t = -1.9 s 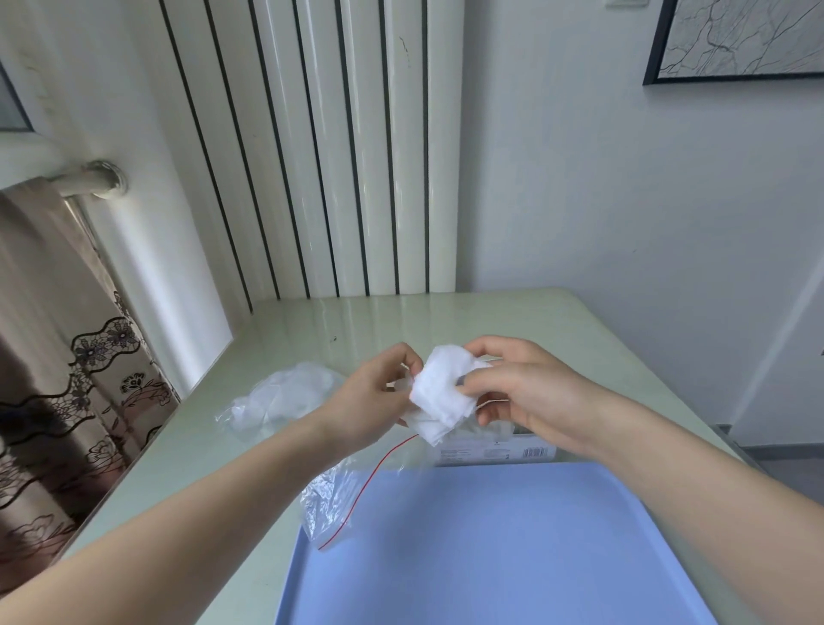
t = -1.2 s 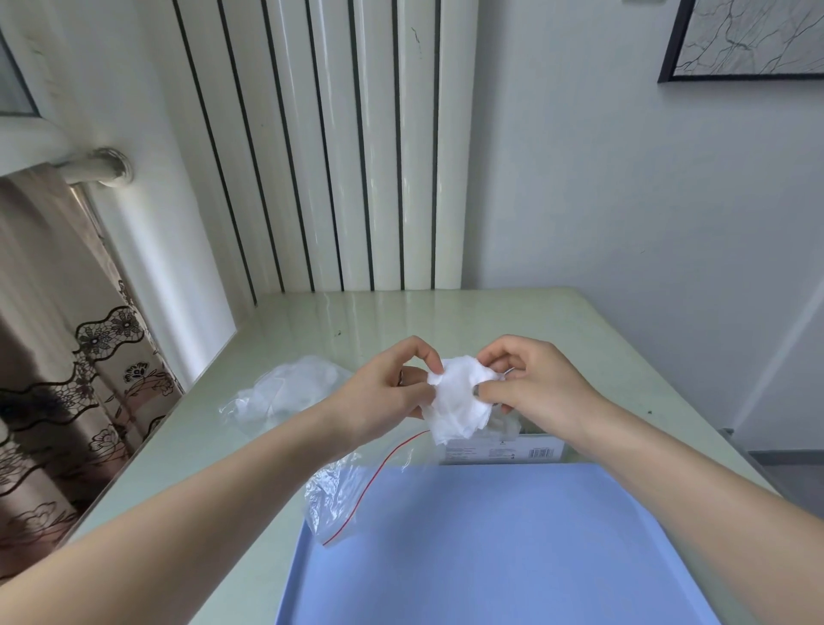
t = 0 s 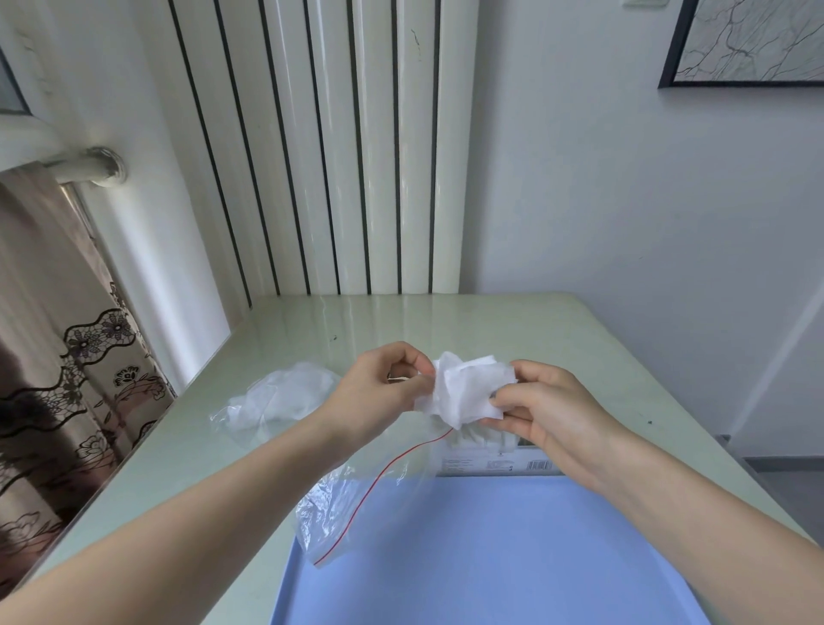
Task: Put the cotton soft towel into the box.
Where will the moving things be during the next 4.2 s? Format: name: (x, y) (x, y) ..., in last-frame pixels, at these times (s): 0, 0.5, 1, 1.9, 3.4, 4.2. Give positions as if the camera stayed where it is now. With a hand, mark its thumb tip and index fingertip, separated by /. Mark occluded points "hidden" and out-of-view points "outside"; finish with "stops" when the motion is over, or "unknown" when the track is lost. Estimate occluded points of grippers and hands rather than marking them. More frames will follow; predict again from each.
bunch of white cotton pads: (465, 389) (478, 385) (457, 390) (558, 398) (495, 423) hidden
left hand: (434, 379)/(433, 379) (428, 390)/(435, 373) (449, 386)/(439, 378) (481, 430)/(467, 376) (472, 442)/(436, 382) (267, 399)/(244, 378)
right hand: (496, 404)/(480, 394) (517, 393)/(500, 389) (483, 386)/(474, 375) (570, 388)/(569, 375) (512, 418)/(508, 436) (320, 450)/(303, 422)

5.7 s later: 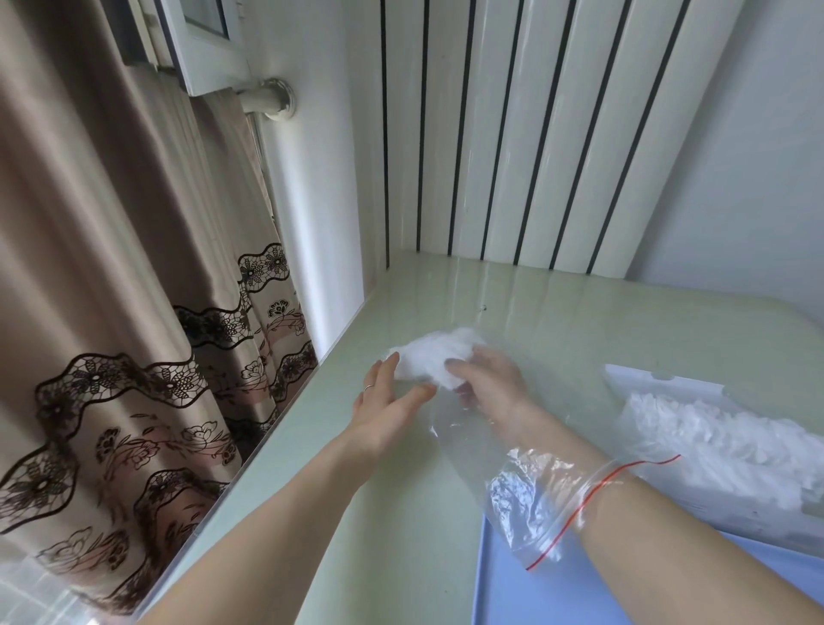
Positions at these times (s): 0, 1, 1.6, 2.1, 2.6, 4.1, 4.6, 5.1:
bunch of white cotton pads: (440, 361) (633, 513) (790, 494) (751, 477) (714, 477) (780, 452) (819, 440) outside
clear zip bag with red seal: (496, 436) (523, 430) (487, 403) stops
left hand: (432, 381)/(400, 349) (487, 386)/(457, 327) (736, 458)/(794, 509) (650, 437)/(653, 426) (673, 439)/(679, 447) (788, 440)/(756, 422) (803, 397)/(791, 376) (769, 504)/outside
right hand: (449, 366)/(455, 360) (649, 521)/(674, 546) outside/(743, 464) (782, 474)/(727, 426) (719, 475)/(693, 432) (801, 373)/(724, 390) outside/(801, 447) outside

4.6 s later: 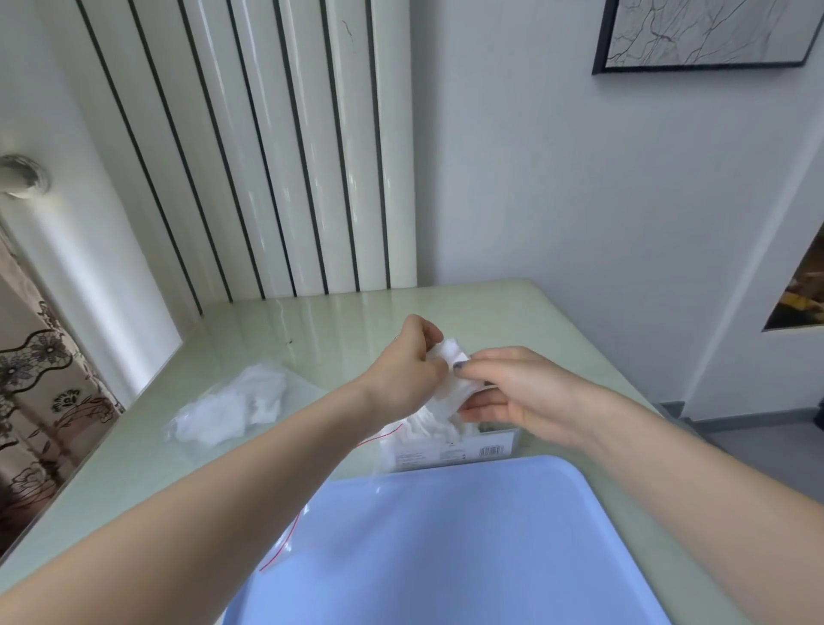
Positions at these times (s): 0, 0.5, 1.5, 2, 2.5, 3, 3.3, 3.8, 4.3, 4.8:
bunch of white cotton pads: (451, 379) (505, 384) (471, 412) (455, 412) (452, 414) hidden hidden hidden hidden hidden
bunch of white cotton pads: hidden hidden hidden hidden hidden (225, 406) (225, 406) (225, 406) (236, 419) (278, 451)
clear zip bag with red seal: (263, 428) (263, 428) (263, 428) (263, 428) (263, 428) (269, 450) (253, 453) (264, 452) (265, 456) (273, 458)
left hand: (440, 353)/(438, 339) (456, 434)/(487, 399) (444, 434)/(458, 422) (435, 443)/(435, 392) (432, 441)/(435, 375) (203, 410)/(184, 390) (212, 419)/(175, 404) (184, 412)/(187, 404) stops
right hand: (459, 374)/(450, 387) (510, 376)/(522, 366) (474, 420)/(478, 411) (455, 413)/(471, 415) (458, 403)/(468, 421) (345, 513)/(308, 517) (280, 479)/(239, 433) (219, 431)/(200, 392) (235, 427)/(222, 417) (263, 459)/(263, 440)

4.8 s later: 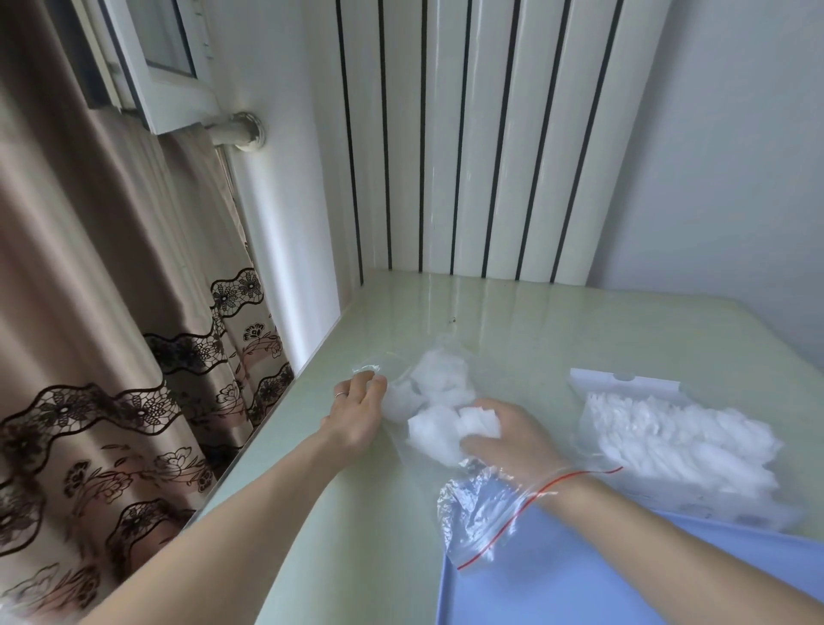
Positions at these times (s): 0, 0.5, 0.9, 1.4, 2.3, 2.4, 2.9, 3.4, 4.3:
bunch of white cotton pads: (449, 433) (519, 446) (558, 476) (629, 451) (612, 414) (609, 417) (642, 399) (758, 389) (713, 448)
clear zip bag with red seal: (470, 445) (491, 455) (459, 447) (472, 432) stops
left hand: (378, 374)/(377, 368) (478, 417)/(492, 394) (425, 422)/(424, 414) (641, 447)/(618, 429) (607, 404)/(631, 423) (618, 388)/(640, 412) (669, 391)/(664, 368) (747, 431)/(734, 386) (721, 480)/(746, 482)
right hand: (462, 443)/(457, 422) (533, 469)/(530, 461) (588, 498)/(602, 497) (662, 470)/(649, 440) (677, 438)/(652, 418) (675, 433)/(668, 409) (709, 398)/(684, 402) (823, 395)/(820, 376) (766, 465)/(753, 444)

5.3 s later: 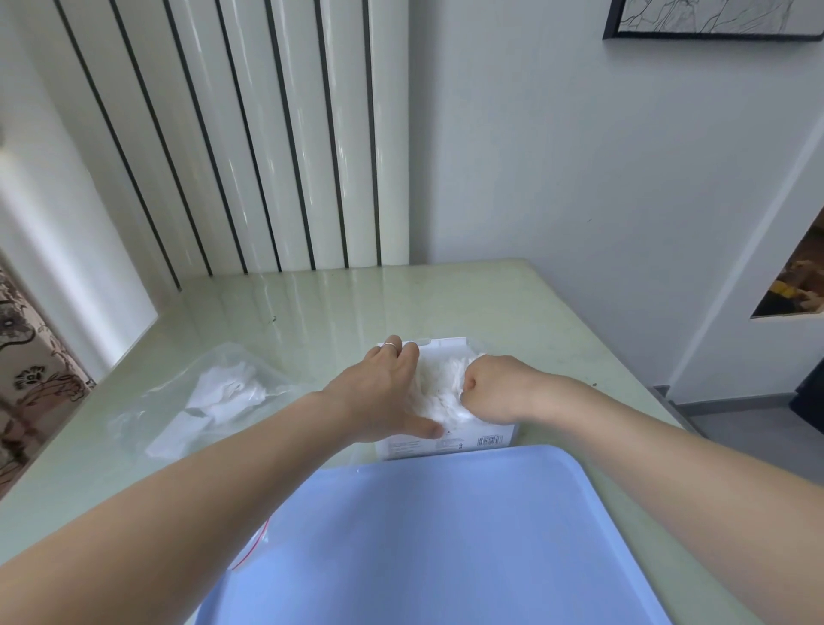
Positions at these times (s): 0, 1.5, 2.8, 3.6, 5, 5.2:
bunch of white cotton pads: (225, 392) (225, 392) (198, 420) (207, 432) (224, 454) (215, 455)
clear zip bag with red seal: (225, 420) (243, 433) (252, 439) (262, 454) (271, 450) (271, 448)
left hand: (441, 432)/(408, 378) (155, 433)/(140, 418) (158, 451)/(142, 435) (151, 424)/(137, 434) (146, 430)/(144, 434) (146, 432)/(144, 434)
right hand: (477, 394)/(484, 401) (219, 471)/(230, 460) (190, 457)/(175, 440) (198, 448)/(177, 422) (207, 475)/(219, 441) (217, 478)/(232, 449)

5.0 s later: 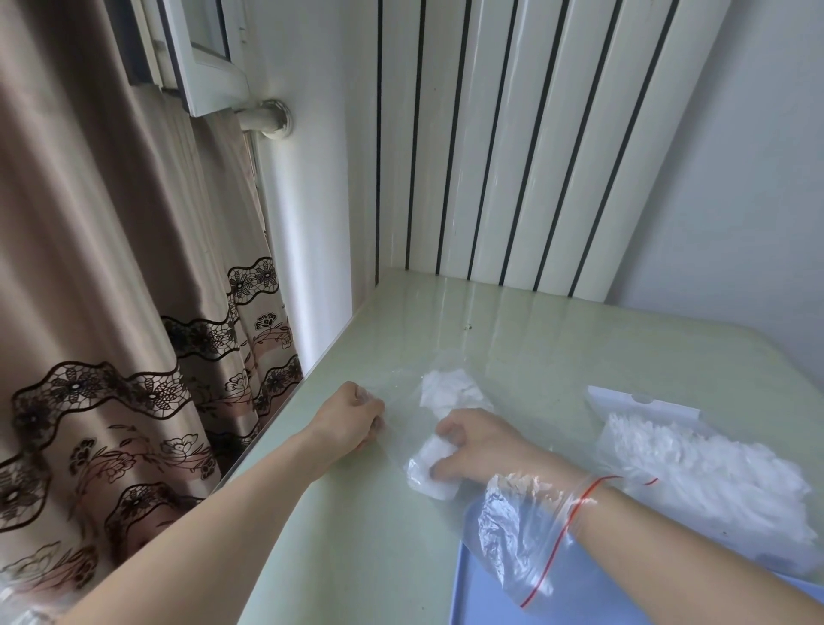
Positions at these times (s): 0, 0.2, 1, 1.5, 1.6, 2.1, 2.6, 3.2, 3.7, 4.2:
bunch of white cotton pads: (438, 451) (437, 451) (448, 397) (445, 395) (444, 393) (459, 423) (589, 505) outside (683, 595) (654, 573)
clear zip bag with red seal: (483, 464) (483, 463) (509, 465) (505, 460) (505, 459) (463, 438) (422, 421) (490, 460) stops
left hand: (376, 404)/(372, 406) (377, 405)/(372, 406) (388, 426)/(380, 424) (390, 426)/(379, 423) (390, 426)/(381, 425) (360, 412)/(359, 406) (321, 396)/(307, 395) (601, 607)/(604, 562) (605, 591)/(601, 565) (594, 534)/(601, 518)
right hand: (430, 468)/(435, 436) (436, 474)/(464, 453) (454, 402)/(460, 406) (433, 393)/(443, 393) (433, 393)/(438, 398) (455, 427)/(457, 423) (604, 497)/(591, 505) (641, 618)/(616, 575) (692, 597)/(689, 578) (659, 571)/(634, 542)

